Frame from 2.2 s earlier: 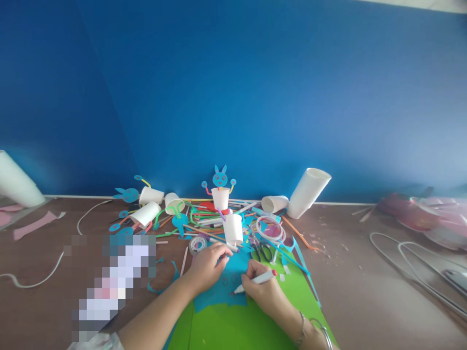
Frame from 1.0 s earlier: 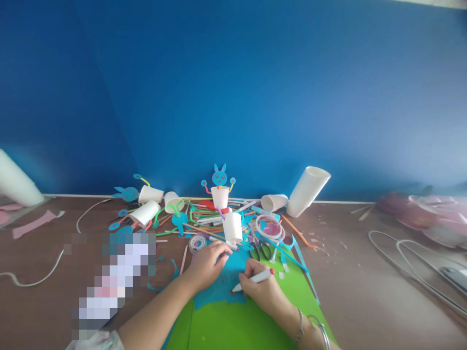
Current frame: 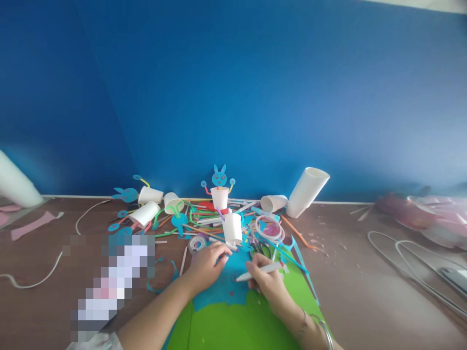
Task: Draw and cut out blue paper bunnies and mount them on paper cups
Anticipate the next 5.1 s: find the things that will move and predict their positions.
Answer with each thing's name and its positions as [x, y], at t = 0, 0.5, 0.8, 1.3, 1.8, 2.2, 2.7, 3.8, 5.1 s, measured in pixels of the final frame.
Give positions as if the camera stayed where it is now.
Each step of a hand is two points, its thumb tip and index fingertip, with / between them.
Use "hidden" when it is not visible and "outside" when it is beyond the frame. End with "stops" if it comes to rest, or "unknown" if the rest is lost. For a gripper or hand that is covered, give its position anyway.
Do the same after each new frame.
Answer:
right hand: [245, 263]/[254, 274] [250, 253]/[258, 269] [244, 258]/[253, 270] [240, 267]/[250, 273] stops

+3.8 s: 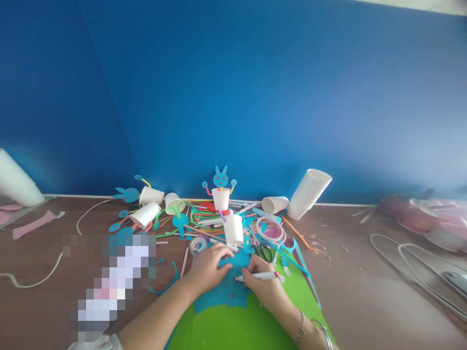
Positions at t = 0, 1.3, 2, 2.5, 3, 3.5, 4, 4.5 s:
white marker with red tip: [258, 276] [258, 277] [258, 276] [263, 273] [249, 278] stops
right hand: [243, 270]/[250, 277] [243, 271]/[250, 278] [242, 271]/[249, 277] [244, 262]/[252, 273] [232, 272]/[241, 278] stops

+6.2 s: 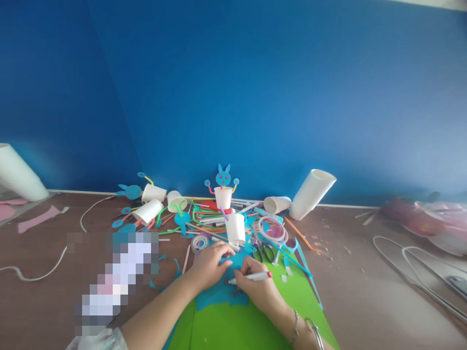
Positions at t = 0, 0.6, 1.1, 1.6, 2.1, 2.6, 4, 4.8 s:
white marker with red tip: [250, 278] [249, 278] [251, 277] [273, 264] [276, 259] [276, 257] [274, 261] [273, 276]
left hand: [228, 263]/[234, 257] [228, 263]/[234, 257] [228, 262]/[234, 257] [228, 262]/[235, 258] [222, 249]/[233, 252] [259, 332]/[264, 310] [255, 319]/[253, 312] [248, 318]/[250, 310]
right hand: [233, 271]/[243, 279] [233, 271]/[242, 279] [235, 269]/[244, 276] [260, 249]/[266, 265] [268, 243]/[270, 261] [267, 243]/[269, 258] [264, 245]/[267, 263] [254, 267]/[264, 277]

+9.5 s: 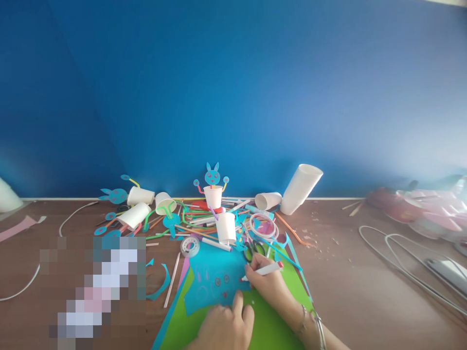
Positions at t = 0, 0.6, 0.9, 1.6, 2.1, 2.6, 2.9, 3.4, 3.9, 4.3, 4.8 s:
white marker with red tip: [262, 271] [262, 271] [262, 272] [271, 261] [228, 268] [226, 281] stops
left hand: [239, 320]/[241, 315] [239, 320]/[240, 316] [240, 321]/[241, 316] [223, 280]/[227, 279] [200, 255]/[205, 258] [204, 259]/[209, 259] [204, 260]/[210, 260] stops
right hand: [245, 267]/[253, 274] [244, 268]/[253, 274] [245, 268]/[253, 274] [255, 251]/[265, 266] [215, 260]/[223, 269] [213, 276]/[219, 283] stops

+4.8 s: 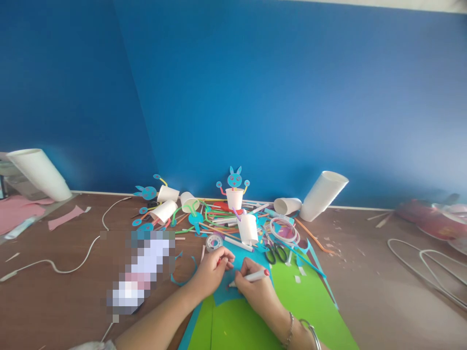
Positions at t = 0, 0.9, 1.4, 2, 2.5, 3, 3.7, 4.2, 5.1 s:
white marker with red tip: [250, 278] [248, 280] [249, 280] [249, 280] [248, 278] [248, 278] [248, 278] [249, 279] [284, 249]
left hand: [229, 258]/[234, 261] [228, 259]/[233, 261] [228, 259]/[234, 261] [228, 259]/[234, 261] [228, 259]/[234, 261] [228, 259]/[234, 261] [229, 258]/[234, 261] [230, 259]/[234, 261] [218, 248]/[223, 237]
right hand: [237, 274]/[244, 280] [238, 277]/[245, 282] [237, 276]/[243, 281] [237, 275]/[243, 280] [236, 274]/[243, 280] [235, 274]/[242, 280] [235, 274]/[242, 280] [236, 274]/[244, 280] [274, 233]/[276, 245]

